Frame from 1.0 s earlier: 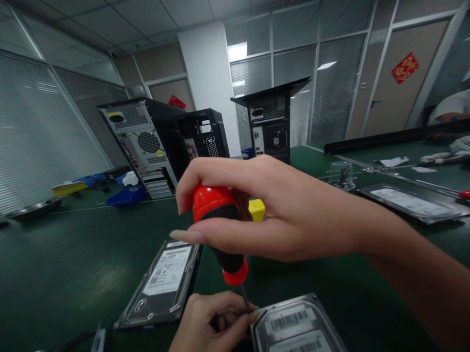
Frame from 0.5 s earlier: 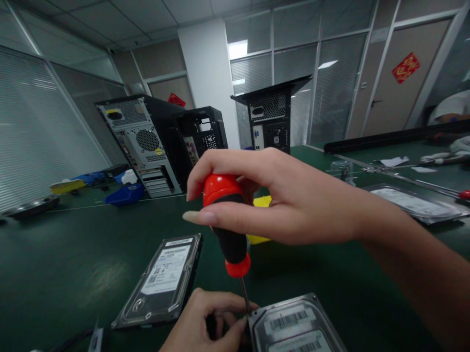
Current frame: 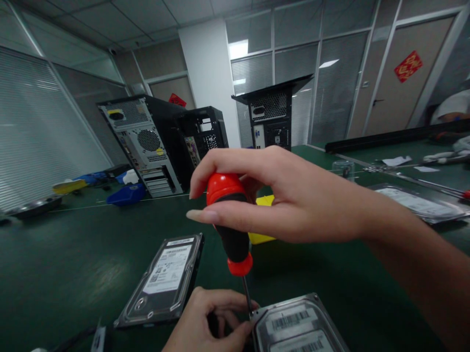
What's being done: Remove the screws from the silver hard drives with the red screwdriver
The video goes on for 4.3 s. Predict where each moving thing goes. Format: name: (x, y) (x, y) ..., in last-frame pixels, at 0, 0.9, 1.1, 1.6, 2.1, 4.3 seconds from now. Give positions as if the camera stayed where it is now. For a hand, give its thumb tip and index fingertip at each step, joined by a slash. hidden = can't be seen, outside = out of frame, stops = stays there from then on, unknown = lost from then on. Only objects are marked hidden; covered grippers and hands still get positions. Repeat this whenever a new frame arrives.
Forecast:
left hand: (251, 319)/(255, 310) (254, 311)/(259, 318) (253, 312)/(258, 322) (256, 312)/(256, 319) (256, 314)/(257, 319) (246, 312)/(253, 311)
right hand: (205, 221)/(196, 206) (198, 225)/(191, 208) (199, 224)/(190, 205) (201, 228)/(192, 208) (201, 234)/(180, 192) (208, 206)/(226, 222)

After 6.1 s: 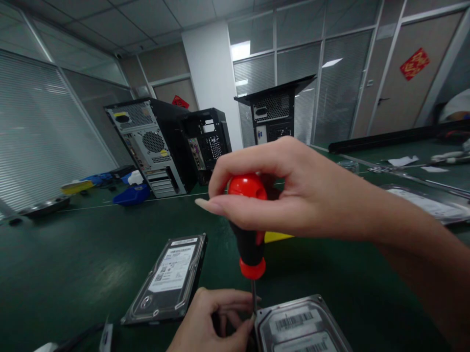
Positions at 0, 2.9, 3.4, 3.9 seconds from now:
red and black screwdriver: (250, 240) (264, 239) (255, 239) (255, 244)
right hand: (212, 209)/(223, 217) (228, 187)/(282, 212) (218, 191)/(233, 214) (202, 206)/(234, 228)

